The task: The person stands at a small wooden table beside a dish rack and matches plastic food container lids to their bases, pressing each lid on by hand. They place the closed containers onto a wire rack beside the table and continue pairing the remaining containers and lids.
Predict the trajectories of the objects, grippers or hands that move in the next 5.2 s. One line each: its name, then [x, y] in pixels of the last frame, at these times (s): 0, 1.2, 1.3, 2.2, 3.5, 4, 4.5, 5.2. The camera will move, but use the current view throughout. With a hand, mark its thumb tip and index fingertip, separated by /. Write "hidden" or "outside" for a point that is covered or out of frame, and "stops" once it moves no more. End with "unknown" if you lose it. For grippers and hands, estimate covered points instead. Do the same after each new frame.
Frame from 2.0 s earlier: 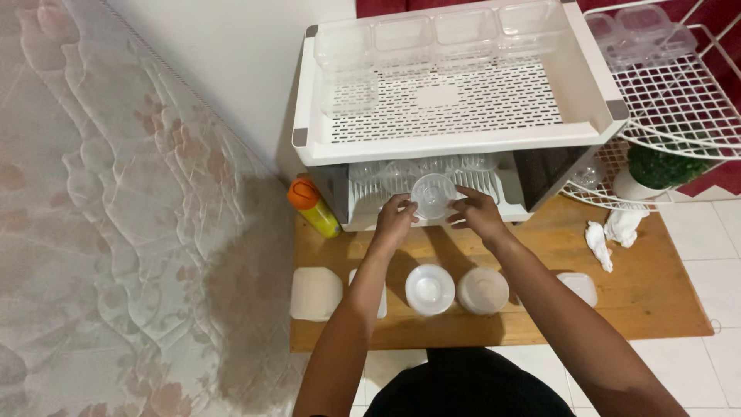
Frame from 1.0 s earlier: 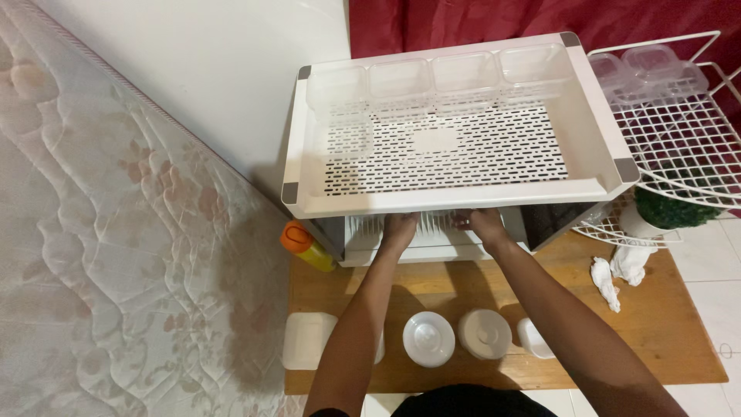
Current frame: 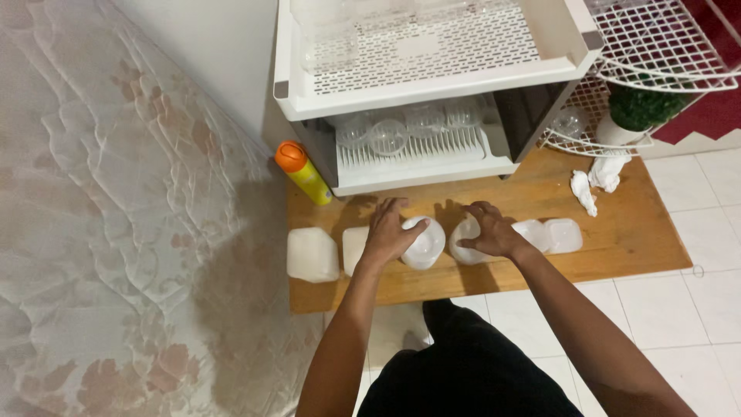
round clear container base: [423, 241] [424, 240] [424, 240] [431, 234] [459, 231] [468, 238] [468, 245] [466, 237]
round clear lid: [470, 240] [481, 236] [482, 234] [463, 223] [459, 228] [467, 235] [467, 243] [466, 234]
left hand: [425, 225]/[407, 202] [429, 263]/[404, 223] [429, 262]/[404, 224] [443, 255]/[407, 220] [437, 230]/[436, 219] [445, 233]/[446, 226] [451, 223]/[453, 237] [439, 216]/[447, 228]
right hand: [463, 246]/[468, 208] [471, 256]/[486, 217] [471, 253]/[487, 214] [457, 254]/[452, 205] [466, 233]/[460, 200] [481, 213]/[469, 223] [478, 221]/[469, 223] [469, 256]/[465, 214]

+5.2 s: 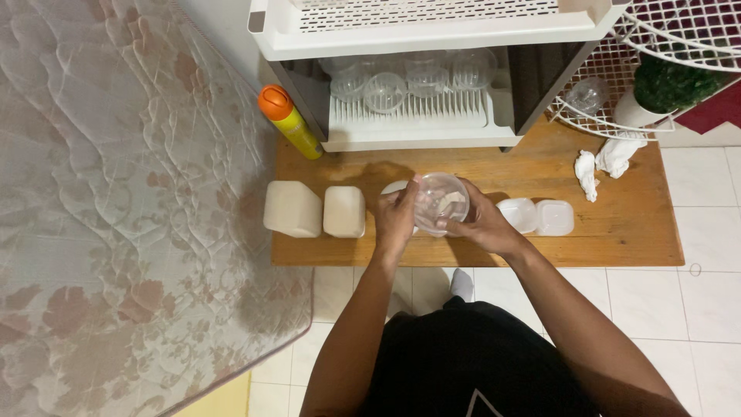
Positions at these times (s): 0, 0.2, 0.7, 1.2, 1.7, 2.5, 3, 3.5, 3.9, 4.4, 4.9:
round clear container base: [440, 205] [438, 203] [438, 206] [425, 221] [412, 213] [461, 144] [482, 107] hidden hidden hidden [454, 75]
round clear lid: [441, 202] [438, 200] [437, 202] [425, 218] [412, 210] [462, 139] [484, 102] hidden hidden hidden [453, 72]
left hand: [416, 180]/[424, 194] [412, 180]/[420, 198] [432, 199]/[426, 193] [401, 201]/[418, 212] [394, 194]/[400, 188] [423, 167]/[419, 153] [452, 129]/[446, 112] [459, 116]/[460, 100] [459, 117]/[460, 105] [442, 128]/[447, 125] [405, 168]/[403, 155]
right hand: [438, 224]/[443, 181] [455, 192]/[441, 178] [459, 186]/[446, 192] [450, 196]/[436, 201] [440, 215]/[438, 209] [484, 161]/[483, 162] [495, 133]/[488, 131] [496, 107]/[487, 104] [494, 115]/[482, 109] [482, 122]/[474, 116] [447, 185]/[456, 165]

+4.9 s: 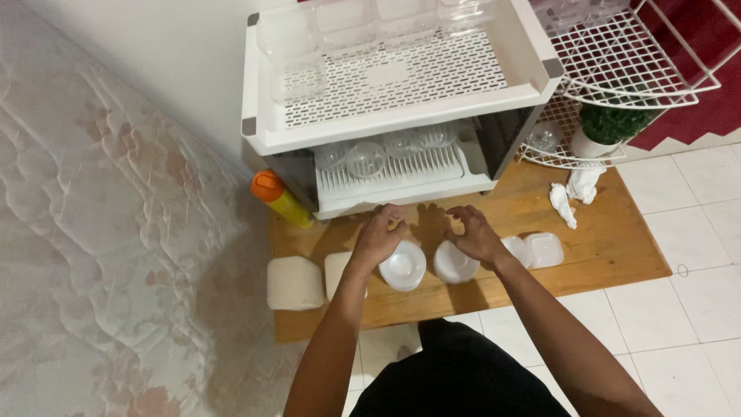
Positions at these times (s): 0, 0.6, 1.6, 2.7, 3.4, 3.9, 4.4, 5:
round clear container base: [402, 264] [406, 267] [407, 263] [421, 258] [425, 267] [430, 270] [418, 265] [417, 263]
round clear lid: [456, 261] [454, 262] [420, 257] [421, 257] [425, 267] [430, 268] [417, 263] [417, 261]
left hand: [405, 225]/[400, 211] [414, 286]/[387, 245] [430, 284]/[393, 242] [399, 256]/[397, 241] [399, 251]/[405, 243] [404, 254]/[411, 254] [389, 254]/[400, 256] [389, 254]/[397, 253]
right hand: [446, 233]/[450, 212] [458, 280]/[456, 238] [426, 281]/[415, 236] [436, 235]/[427, 234] [438, 245]/[433, 250] [436, 245]/[434, 252] [433, 271]/[423, 248] [426, 285]/[418, 246]

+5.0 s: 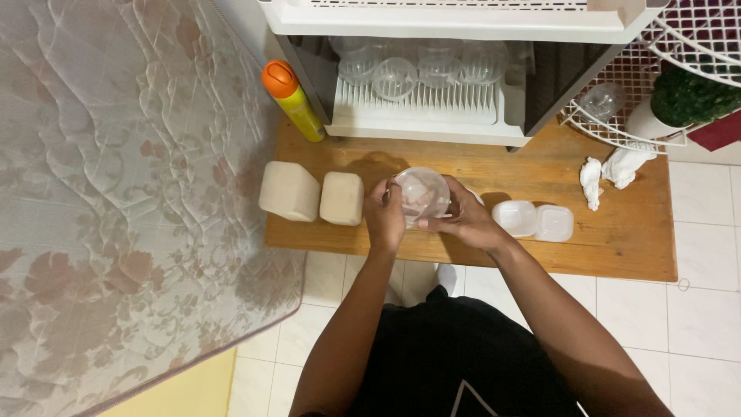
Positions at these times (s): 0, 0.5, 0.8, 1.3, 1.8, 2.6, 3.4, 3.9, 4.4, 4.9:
round clear container base: [421, 198] [429, 193] [428, 184] [465, 147] [472, 121] [475, 102] stops
round clear lid: [421, 195] [429, 189] [428, 182] [465, 145] [472, 119] [476, 99] stops
left hand: [394, 185]/[403, 186] [398, 176]/[405, 177] [402, 172]/[407, 169] [441, 157]/[431, 145] [466, 134]/[451, 121] [468, 129]/[453, 120] [530, 190]/[530, 177] [502, 219]/[506, 204] [499, 235]/[504, 219] [527, 245]/[525, 200]
right hand: [424, 223]/[428, 184] [457, 178]/[437, 179] [457, 175]/[446, 177] [494, 148]/[490, 148] [498, 135]/[492, 133] [500, 136]/[492, 131] [553, 182]/[545, 178] [553, 238]/[547, 234] [556, 257]/[553, 255] [554, 249]/[571, 220]

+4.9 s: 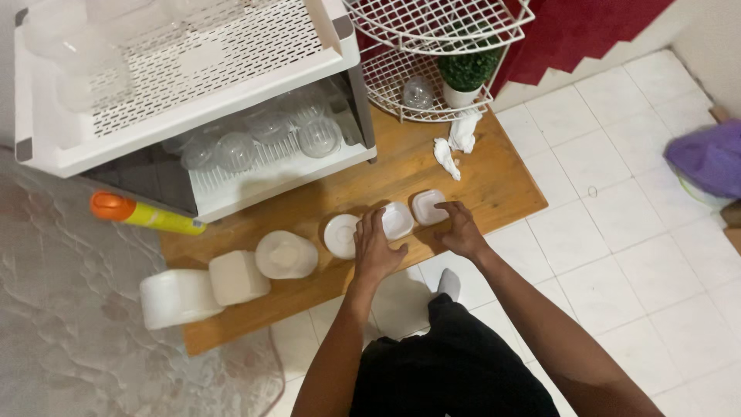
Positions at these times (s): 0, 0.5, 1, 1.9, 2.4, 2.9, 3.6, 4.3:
small square clear container base: [396, 220] [406, 220] [407, 222] [406, 206] [413, 197] [416, 197] [418, 196] [427, 207]
small square clear lid: [430, 206] [442, 206] [445, 208] [409, 200] [414, 193] [417, 193] [418, 192] [428, 201]
left hand: [405, 246]/[383, 209] [414, 240]/[393, 210] [408, 241]/[393, 208] [415, 228]/[385, 186] [408, 217]/[383, 181] [398, 200]/[399, 185] [397, 195]/[397, 183] [409, 194]/[410, 194]
right hand: [437, 235]/[438, 204] [451, 228]/[438, 190] [452, 224]/[444, 189] [424, 221]/[407, 182] [426, 217]/[412, 176] [436, 183]/[424, 164] [437, 189]/[423, 174] [438, 180]/[434, 183]

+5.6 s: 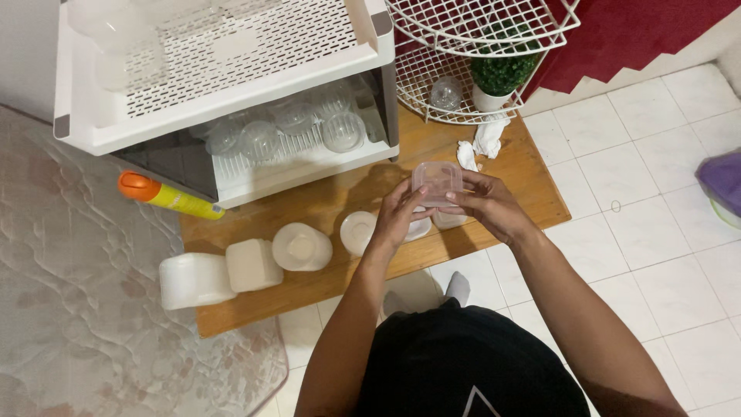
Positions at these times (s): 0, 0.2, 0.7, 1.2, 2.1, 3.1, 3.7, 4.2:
small square clear container base: [437, 186] [436, 181] [461, 163] [492, 100] outside outside stops
small square clear lid: [437, 183] [436, 176] [462, 158] [492, 95] outside outside stops
left hand: [424, 189]/[426, 177] [423, 185]/[423, 168] [449, 166]/[448, 148] [483, 115]/[474, 94] outside [478, 9]/outside [473, 62]/[469, 38] [419, 214]/[405, 186]
right hand: [450, 195]/[442, 171] [445, 190]/[448, 159] [461, 189]/[465, 156] [521, 115]/[518, 88] outside outside [526, 37]/[523, 8] [445, 199]/[438, 175]

